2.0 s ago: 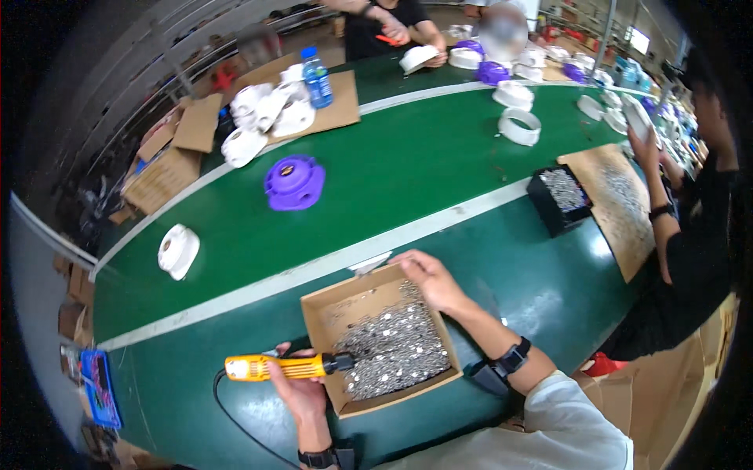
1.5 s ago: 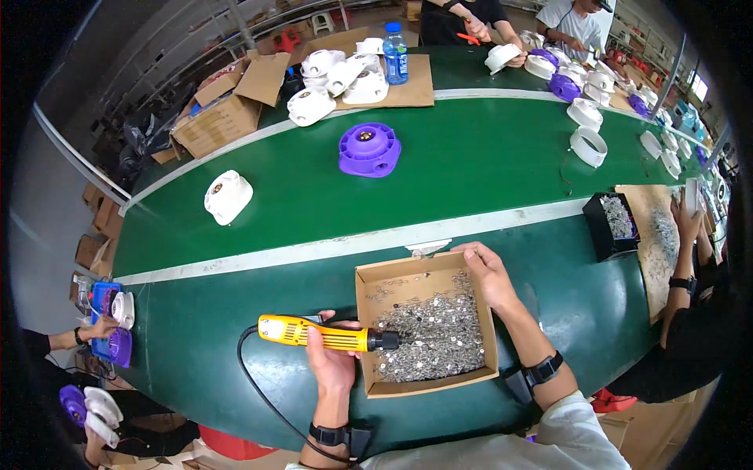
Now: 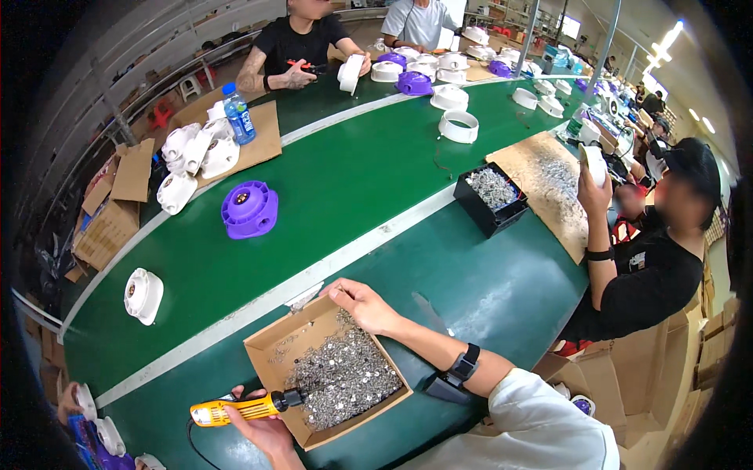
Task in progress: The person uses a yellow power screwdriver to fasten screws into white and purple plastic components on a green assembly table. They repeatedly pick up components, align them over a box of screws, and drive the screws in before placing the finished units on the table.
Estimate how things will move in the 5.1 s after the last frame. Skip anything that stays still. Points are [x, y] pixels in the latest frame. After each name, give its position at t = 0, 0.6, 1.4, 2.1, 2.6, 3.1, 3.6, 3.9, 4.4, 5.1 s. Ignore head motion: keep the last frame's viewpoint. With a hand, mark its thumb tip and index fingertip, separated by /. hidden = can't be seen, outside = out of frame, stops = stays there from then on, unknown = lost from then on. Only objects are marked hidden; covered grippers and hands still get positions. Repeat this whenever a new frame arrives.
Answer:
right hand: [330, 291]/[326, 297] [330, 291]/[324, 298] [330, 287]/[321, 294] [330, 287]/[322, 295] [331, 287]/[322, 294] [330, 287]/[323, 295] [439, 129]/[452, 126] [467, 106]/[476, 108] [324, 267]/[319, 260] [312, 283]/[314, 287]

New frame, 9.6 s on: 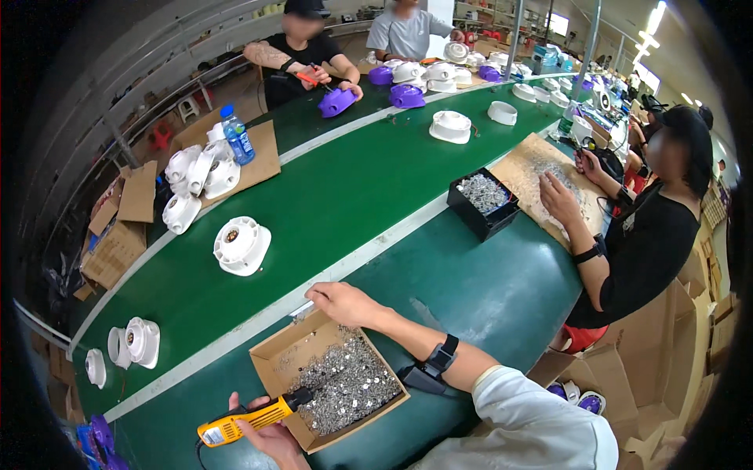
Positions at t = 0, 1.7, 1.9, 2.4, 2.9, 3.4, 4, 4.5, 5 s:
yellow power screwdriver: [254, 418] outside outside [209, 469] outside outside [241, 465] [250, 451] [246, 428]
white plastic ring with red wire: [119, 347] [119, 347] [119, 347] [127, 352] [106, 327] [304, 371] [319, 379] stops
left hand: [234, 420]/[236, 398] outside outside outside outside outside outside/[251, 418] [275, 468]/[259, 410] [295, 422]/[269, 385]
right hand: [312, 294]/[313, 296] [172, 345]/[175, 330] [150, 350]/[149, 345] [143, 365]/[141, 361] [138, 348]/[132, 342] [353, 384]/[341, 383] [356, 400]/[352, 398] stops

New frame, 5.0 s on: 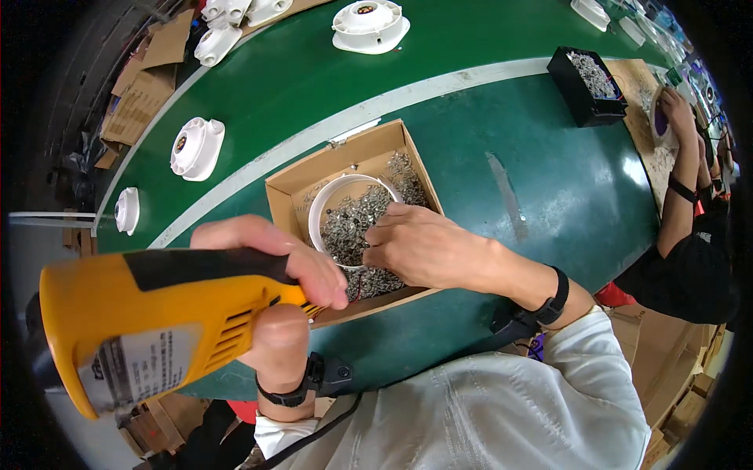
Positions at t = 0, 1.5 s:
yellow power screwdriver: [194, 315] [187, 300]
left hand: [279, 318]/[261, 228] [251, 324]/[262, 208]

